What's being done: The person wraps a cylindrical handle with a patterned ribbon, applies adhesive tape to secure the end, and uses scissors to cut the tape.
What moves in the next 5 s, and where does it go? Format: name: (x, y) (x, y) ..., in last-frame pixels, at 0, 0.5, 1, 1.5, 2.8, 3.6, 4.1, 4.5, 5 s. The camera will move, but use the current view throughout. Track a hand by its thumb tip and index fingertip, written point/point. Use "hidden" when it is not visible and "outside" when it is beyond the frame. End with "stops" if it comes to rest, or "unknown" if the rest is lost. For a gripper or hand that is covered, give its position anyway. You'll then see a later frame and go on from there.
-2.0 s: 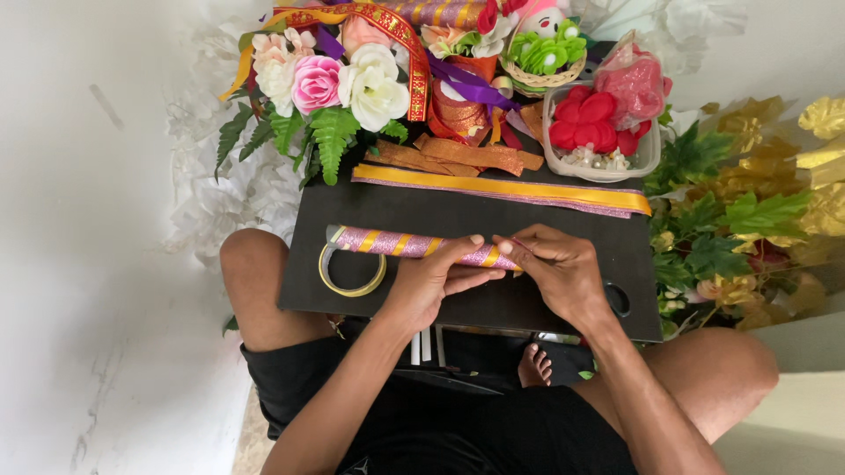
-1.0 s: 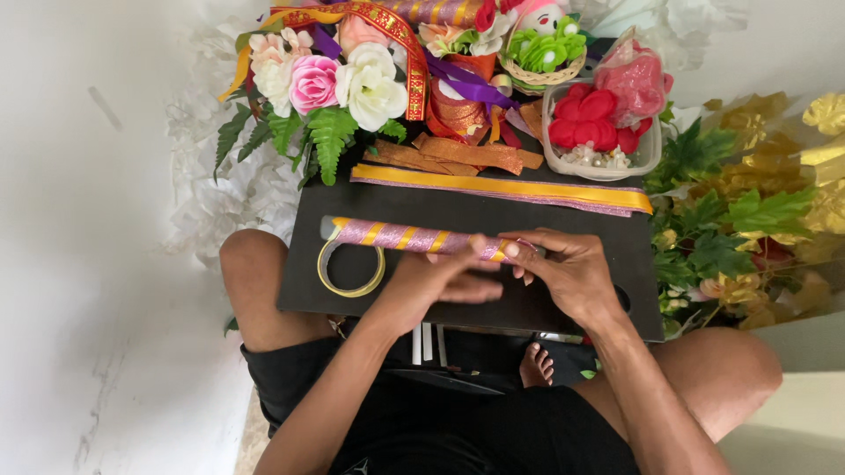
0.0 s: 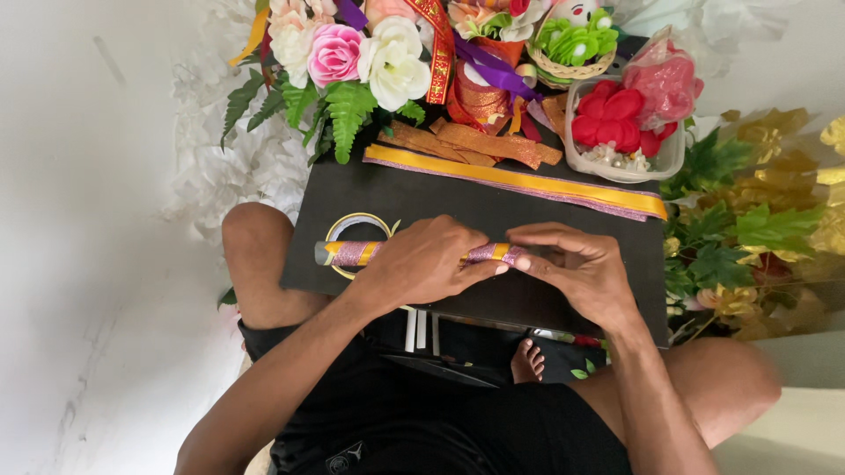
tube wrapped in pink and yellow ribbon: (426, 255) (428, 258) (430, 258) (427, 256) (298, 383) (286, 363) (346, 305) (403, 278) (414, 268)
left hand: (498, 264)/(463, 272) (496, 268)/(464, 272) (500, 269)/(465, 270) (497, 274)/(482, 254) (374, 359)/(345, 380) (359, 338)/(326, 356) (425, 303)/(391, 312) (487, 272)/(453, 295) (497, 266)/(458, 284)
right hand: (513, 265)/(513, 236) (512, 255)/(511, 251) (511, 250)/(514, 247) (509, 253)/(513, 233) (414, 321)/(412, 312) (407, 314)/(405, 318) (477, 295)/(484, 290) (508, 275)/(515, 275) (506, 270)/(516, 266)

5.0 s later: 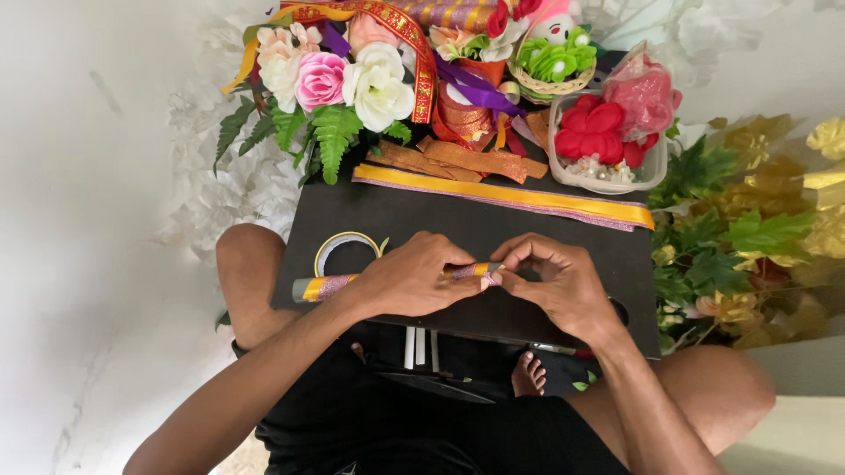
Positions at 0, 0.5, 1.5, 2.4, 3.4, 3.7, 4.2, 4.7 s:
tube wrapped in pink and yellow ribbon: (400, 281) (396, 278) (399, 273) (404, 259) (398, 263) (400, 264) (396, 263) (419, 239)
left hand: (481, 277)/(443, 296) (479, 275)/(440, 296) (481, 277)/(454, 284) (481, 267)/(442, 280) (473, 271)/(437, 281) (474, 275)/(438, 285) (474, 280)/(437, 283) (475, 271)/(477, 271)
right hand: (492, 279)/(502, 276) (492, 280)/(506, 243) (499, 261)/(485, 259) (495, 269)/(492, 257) (490, 267)/(481, 260) (495, 260)/(482, 260) (492, 267)/(480, 267) (502, 282)/(490, 264)

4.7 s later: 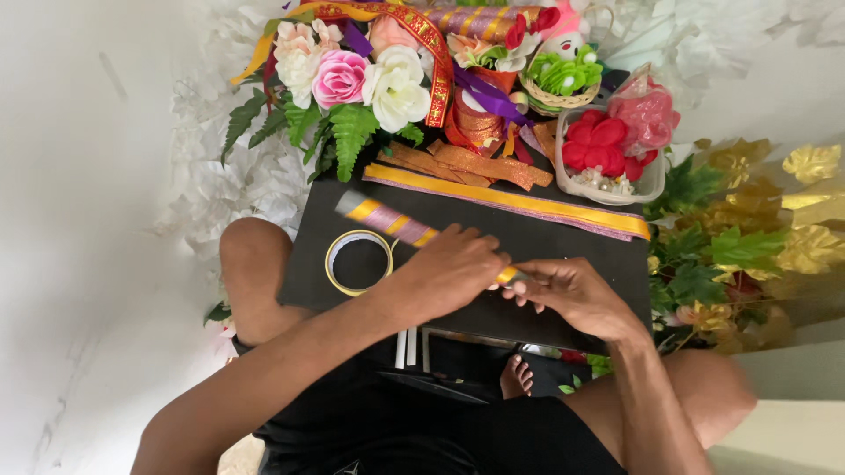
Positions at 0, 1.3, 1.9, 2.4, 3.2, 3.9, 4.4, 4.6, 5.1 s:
tube wrapped in pink and yellow ribbon: (433, 243) (538, 196) (531, 192) stops
roll of yellow adhesive tape: (359, 263) (365, 272) (400, 382) (422, 386) (411, 374) (407, 371) (407, 371) (406, 371) (410, 384)
black-handled scissors: (607, 312) (607, 312) (588, 302) (603, 323) (449, 313) (434, 308) stops
left hand: (486, 277)/(487, 277) (394, 299)/(379, 231) (414, 401)/(430, 344) (438, 404)/(444, 355) (427, 391)/(427, 344) (422, 387)/(425, 342) (424, 386)/(425, 345) (422, 386)/(425, 343) (425, 377)/(424, 361)
right hand: (513, 289)/(501, 270) (546, 250)/(552, 272) (575, 288)/(591, 278) (605, 337)/(621, 331) (437, 328)/(459, 333) (432, 324)/(445, 323) stops

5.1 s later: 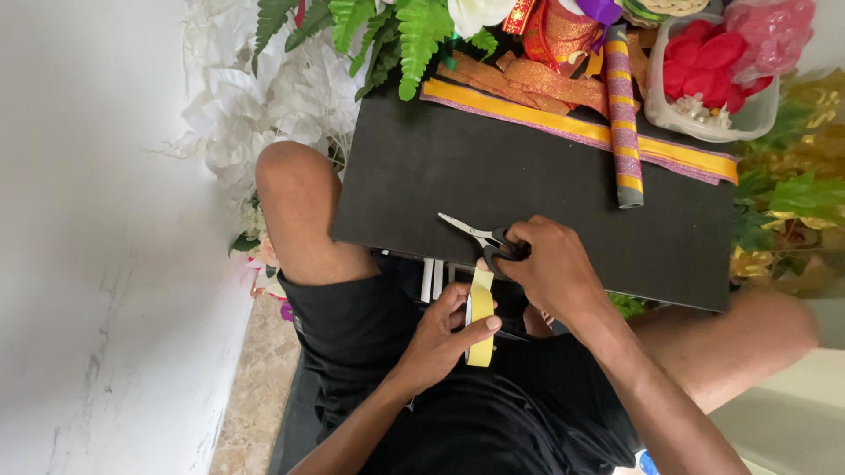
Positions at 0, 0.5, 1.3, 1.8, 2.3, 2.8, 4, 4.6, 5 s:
roll of yellow adhesive tape: (479, 326) (476, 337) (475, 331) (478, 325) (479, 325) (479, 325) (479, 325) (477, 346) (499, 327)
black-handled scissors: (492, 241) (491, 241) (492, 242) (530, 262) (550, 297) (544, 294) (538, 291) (543, 300) (534, 250)
left hand: (497, 320)/(487, 302) (495, 322)/(486, 322) (485, 287)/(502, 311) (486, 281)/(501, 291) (487, 283)/(508, 290) (488, 279)/(508, 287) (490, 278)/(508, 288) (492, 302)/(513, 316) (515, 285)/(526, 292)
right hand: (499, 259)/(514, 261) (497, 257)/(520, 264) (502, 257)/(527, 262) (528, 288)/(544, 291) (541, 319)/(582, 343) (517, 308)/(556, 327) (517, 310)/(559, 317) (535, 318)/(560, 337) (539, 265)/(542, 256)

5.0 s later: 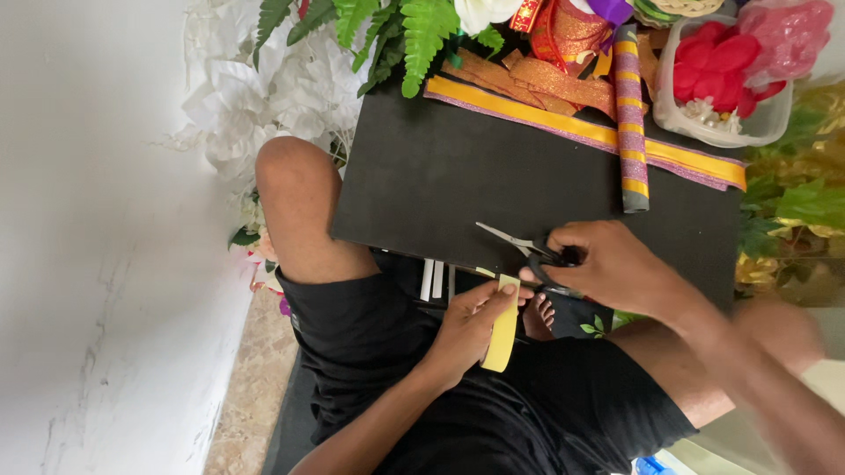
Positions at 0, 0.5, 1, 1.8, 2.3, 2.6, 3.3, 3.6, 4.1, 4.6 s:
black-handled scissors: (537, 252) (523, 250) (521, 248) (518, 244) (580, 303) (568, 299) (556, 295) stops
right hand: (541, 268)/(544, 259) (524, 267)/(544, 262) (524, 265)/(537, 250) (523, 262)/(533, 247) (564, 324)/(631, 324) (557, 318)/(614, 333) (549, 310)/(588, 331) (550, 309)/(589, 330) (548, 310)/(582, 332) (551, 317)/(599, 327)

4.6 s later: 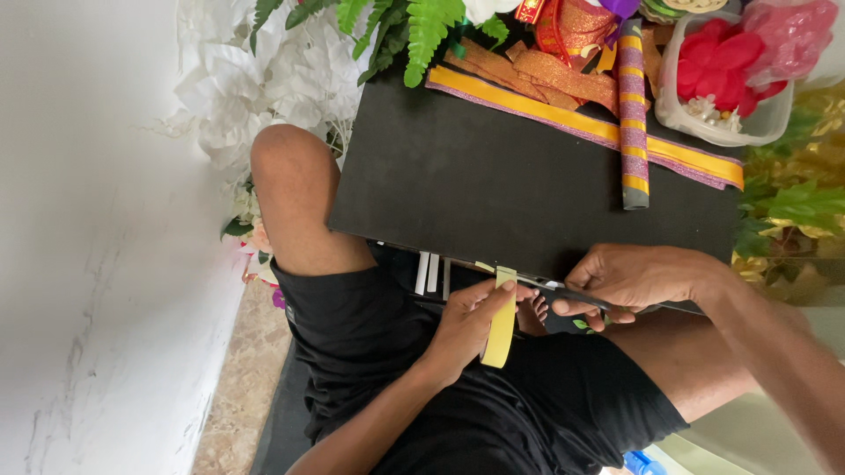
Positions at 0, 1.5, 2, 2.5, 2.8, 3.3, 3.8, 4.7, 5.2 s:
roll of yellow adhesive tape: (498, 325) (520, 319) (522, 324) (522, 323) (522, 323) (521, 323) (522, 323) (518, 330) (537, 335)
black-handled scissors: (554, 292) (542, 245) (556, 254) (594, 306) (584, 300) (577, 297) (577, 297) (581, 300) (587, 264)
left hand: (513, 284)/(534, 293) (553, 282)/(558, 284) (549, 288)/(560, 291) (535, 286)/(553, 291) (535, 287)/(554, 293) (535, 287)/(553, 294) (535, 288)/(553, 295) (532, 294)/(552, 304) (554, 300)/(570, 305)
right hand: (548, 312)/(596, 322) (541, 267)/(558, 256) (560, 267)/(570, 257) (579, 325)/(636, 335) (573, 316)/(622, 332) (566, 313)/(614, 325) (568, 315)/(617, 324) (574, 320)/(615, 328) (578, 287)/(636, 286)

